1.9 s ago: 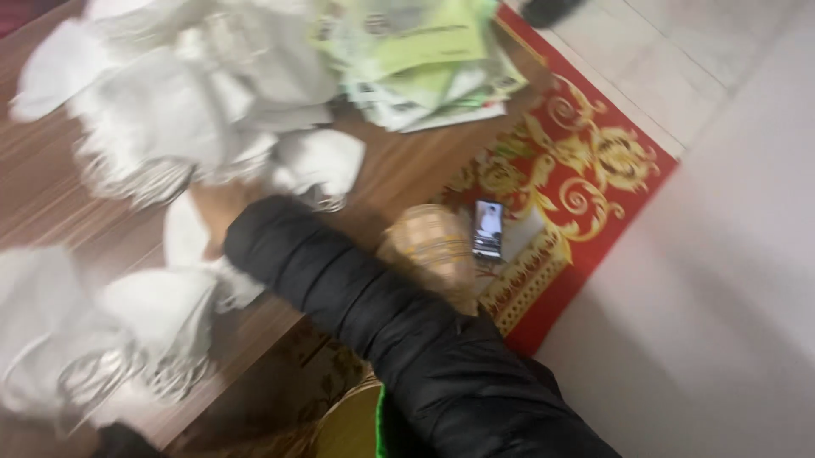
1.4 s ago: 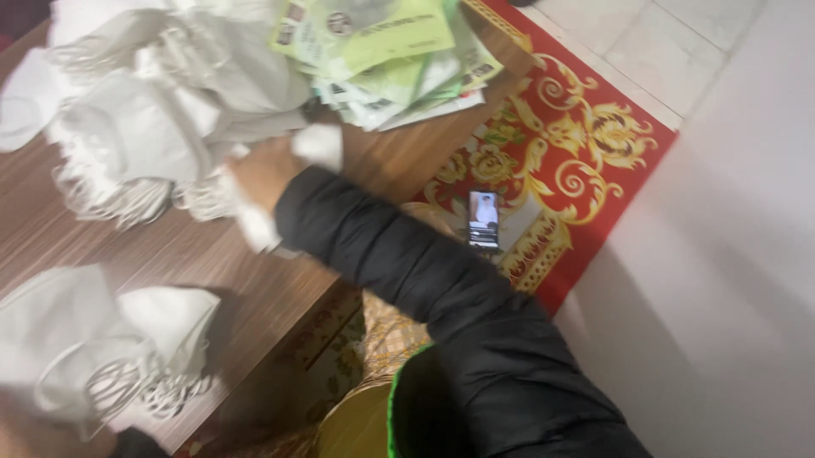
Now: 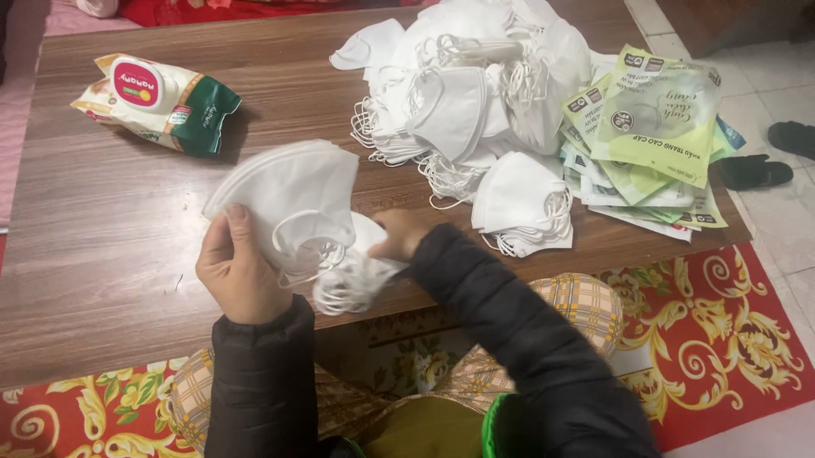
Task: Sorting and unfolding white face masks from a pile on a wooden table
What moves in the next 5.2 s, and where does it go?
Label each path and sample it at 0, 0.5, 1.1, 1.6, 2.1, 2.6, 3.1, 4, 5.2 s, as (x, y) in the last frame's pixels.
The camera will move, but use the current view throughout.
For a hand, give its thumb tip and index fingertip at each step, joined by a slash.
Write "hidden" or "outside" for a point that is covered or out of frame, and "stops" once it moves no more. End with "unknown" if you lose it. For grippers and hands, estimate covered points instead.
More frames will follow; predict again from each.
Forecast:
stack of folded white masks: (290, 201) (375, 227) (393, 236) (392, 240) (399, 245) (396, 246) (399, 247) (403, 248) (404, 241)
small bundle of white masks: (357, 265) (496, 191) (509, 186) stops
white face mask: hidden hidden (484, 177) (419, 246) (413, 248) (402, 251) (405, 252) (412, 251) hidden
left hand: (232, 203)/(240, 205) (341, 214)/(344, 212) (376, 224)/(379, 220) (375, 226)/(379, 222) (380, 229)/(387, 226) (378, 229)/(385, 224) (383, 229)/(390, 223) (382, 234)/(393, 227) (389, 235)/(393, 227)
right hand: (372, 255)/(376, 234) (509, 179)/(520, 145) (498, 160)/(501, 150) (425, 221)/(421, 212) (416, 220)/(416, 213) (408, 225)/(408, 215) (409, 226)/(409, 212) (410, 226)/(412, 217) (432, 193)/(432, 183)

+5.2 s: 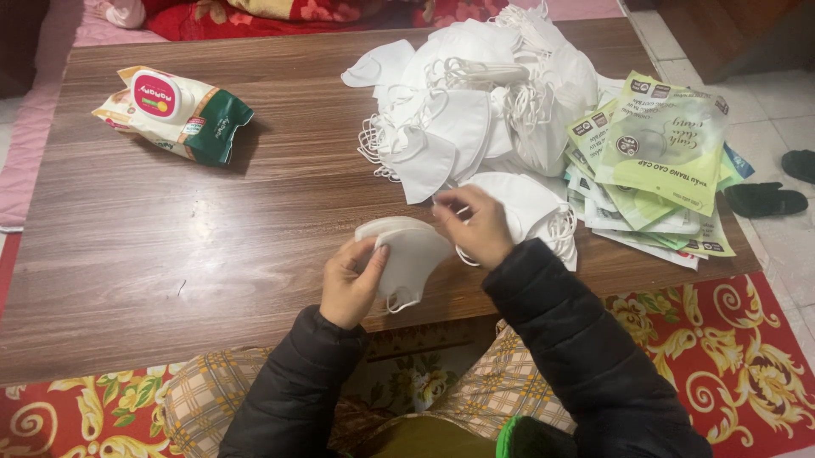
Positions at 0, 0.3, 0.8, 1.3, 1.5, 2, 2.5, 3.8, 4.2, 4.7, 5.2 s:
stack of folded white masks: (405, 256) (406, 258) (406, 260) (376, 246) (380, 250) (378, 258) (377, 259) (285, 222) (318, 242) (324, 235) (323, 255)
white face mask: (424, 163) (424, 163) (424, 163) (452, 219) (444, 273) (426, 278) (423, 280) hidden hidden hidden hidden
white face mask: hidden hidden hidden hidden hidden hidden hidden hidden (459, 188) (461, 189) (366, 256)
left hand: (391, 250)/(395, 241) (392, 250)/(395, 245) (394, 253)/(395, 247) (367, 239)/(371, 232) (372, 240)/(379, 231) (388, 252)/(398, 242) (394, 256)/(402, 244) (243, 257)/(247, 234) (287, 227)/(295, 222) (291, 220)/(297, 217) (301, 232)/(308, 223)
right hand: (435, 210)/(435, 200) (459, 183)/(450, 170) (445, 169)/(456, 152) (455, 191)/(454, 179) (434, 245)/(430, 230) (413, 253)/(414, 241) (409, 254)/(411, 243) (425, 202)/(423, 202) (438, 179)/(440, 178) (425, 184)/(432, 181) (372, 225)/(373, 214)

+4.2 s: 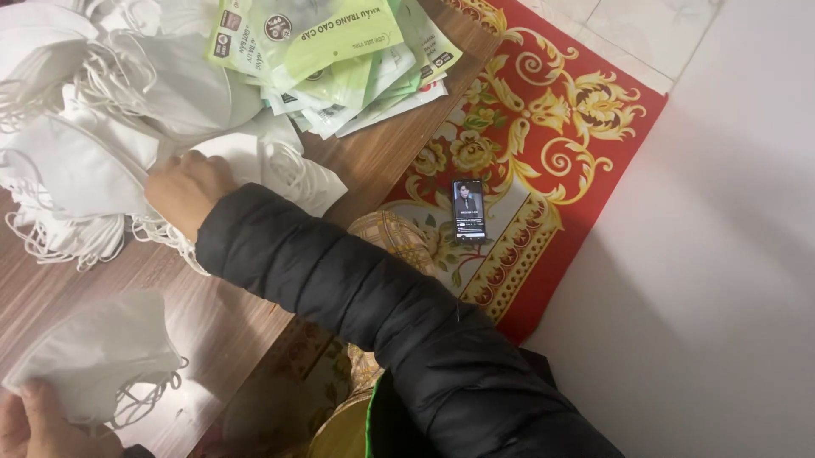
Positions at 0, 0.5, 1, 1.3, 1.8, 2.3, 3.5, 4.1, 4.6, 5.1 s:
stack of folded white masks: (99, 356) (104, 342) (119, 361) (128, 365) (144, 364) (172, 337) (174, 335) (152, 338) (156, 332) (157, 326)
white face mask: (210, 178) (197, 185) (132, 346) (144, 352) (152, 355) hidden hidden hidden hidden hidden
left hand: (27, 384)/(47, 364) (32, 370)/(44, 357) (57, 371)/(65, 351) (70, 371)/(85, 353) (86, 368)/(97, 352) (110, 343)/(112, 333) (132, 338)/(123, 317) (122, 350)/(47, 330) (125, 356)/(116, 336) (132, 354)/(121, 331)
right hand: (174, 190)/(178, 186) (149, 214)/(150, 207) (102, 317)/(99, 301) (114, 328)/(114, 317) (124, 330)/(121, 317) (147, 316)/(144, 301) (144, 319)/(147, 303) (150, 326)/(154, 296) (196, 175)/(205, 172) (180, 195)/(182, 190)

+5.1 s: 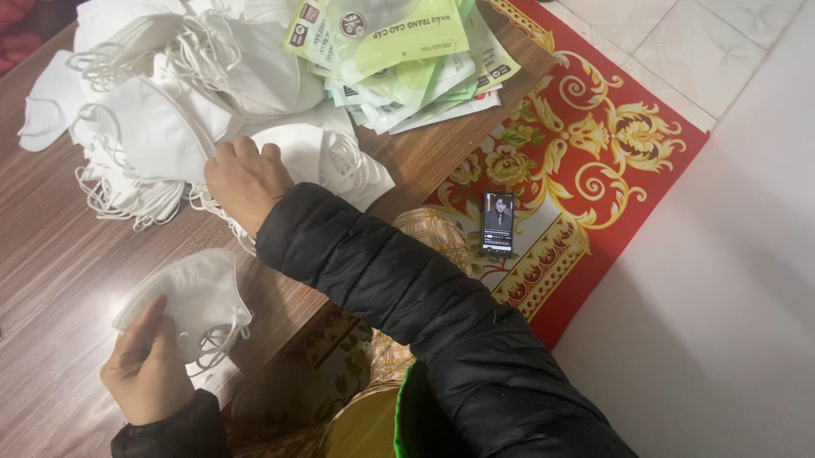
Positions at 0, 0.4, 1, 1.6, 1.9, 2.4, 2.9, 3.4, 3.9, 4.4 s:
stack of folded white masks: (191, 300) (188, 301) (190, 300) (194, 298) (191, 297) (184, 305) (177, 319) (157, 327) (161, 360) (180, 349)
white face mask: (261, 178) (261, 178) (261, 178) (261, 178) (261, 178) (253, 212) (246, 231) (173, 314) (163, 377) (148, 384)
left hand: (166, 325)/(158, 301) (165, 325)/(154, 303) (165, 322)/(155, 300) (169, 318)/(159, 298) (174, 314)/(162, 293) (172, 322)/(158, 298) (166, 329)/(150, 307) (146, 325)/(141, 310) (137, 346)/(154, 331) (141, 336)/(157, 322)
right hand: (223, 178)/(226, 174) (235, 177)/(238, 174) (235, 175)/(239, 173) (244, 178)/(247, 178) (241, 162)/(245, 167) (261, 189)/(251, 174) (253, 200)/(253, 190) (194, 260)/(187, 249) (189, 312)/(174, 293) (176, 320)/(153, 312)

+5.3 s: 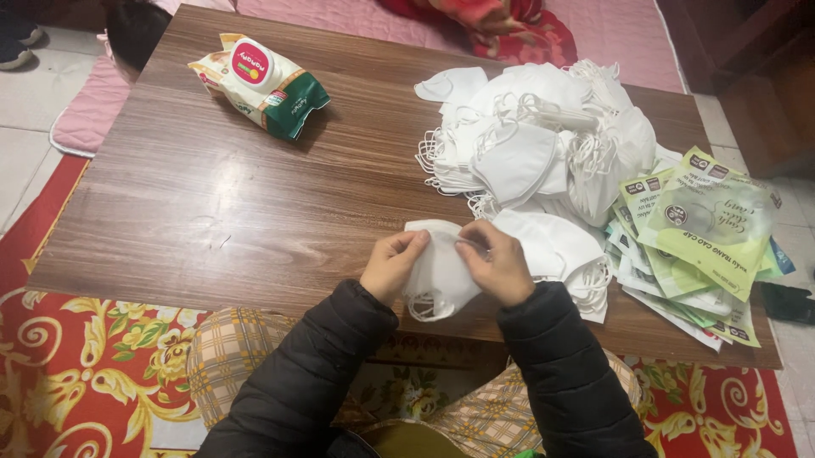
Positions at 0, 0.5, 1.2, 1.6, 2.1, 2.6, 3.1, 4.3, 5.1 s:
stack of folded white masks: (436, 265) (442, 268) (446, 269) (450, 265) (437, 257) (436, 259) (438, 261) (453, 266) (438, 255)
white face mask: (532, 244) (532, 244) (532, 244) (521, 240) (512, 227) (471, 273) (468, 275) hidden hidden
white face mask: hidden hidden hidden hidden hidden (559, 240) (559, 240) (528, 238) (504, 266)
left hand: (425, 233)/(434, 236) (431, 235)/(441, 241) (441, 244)/(449, 243) (440, 244)/(447, 242) (429, 236)/(435, 233) (431, 239)/(439, 237) (437, 242)/(445, 241) (442, 248)/(447, 242) (434, 239)/(436, 232)
right hand: (460, 247)/(461, 237) (460, 250)/(461, 243) (459, 249)/(461, 242) (527, 231)/(538, 208) (531, 215)/(531, 205) (473, 245)/(470, 236) (462, 249)/(461, 243) (539, 235)/(546, 209) (505, 240)/(508, 225)

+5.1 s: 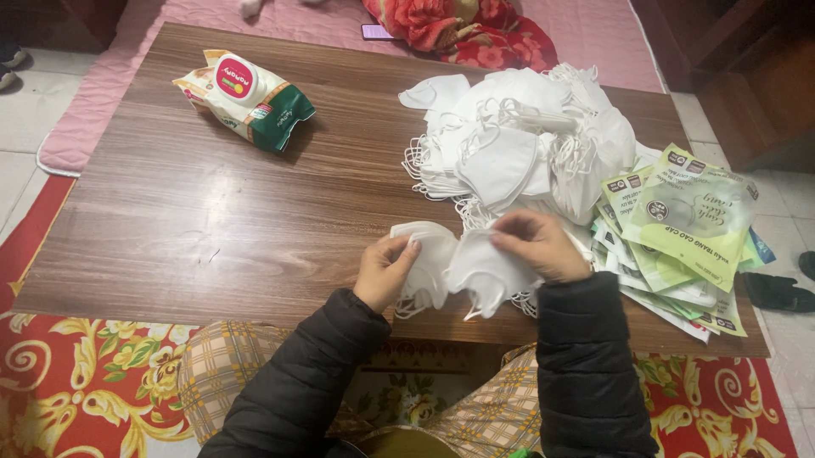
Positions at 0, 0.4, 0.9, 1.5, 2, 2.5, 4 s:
stack of folded white masks: (425, 260) (429, 265) (433, 267) (443, 270) (444, 271) (441, 271) (437, 273)
white face mask: (489, 267) (454, 276) (448, 279) hidden hidden hidden hidden
white face mask: hidden (550, 243) (550, 243) (550, 243) (514, 240) (515, 237) (450, 280)
left hand: (421, 244)/(423, 237) (423, 247)/(430, 244) (423, 246)/(433, 248) (430, 253)/(434, 246) (432, 255)/(436, 249) (431, 254)/(434, 248) (439, 258)/(440, 248)
right hand: (491, 242)/(493, 227) (455, 249)/(457, 237) (448, 251)/(450, 240) (484, 232)/(483, 221) (522, 235)/(525, 213) (522, 224)/(525, 217) (447, 253)/(449, 243)

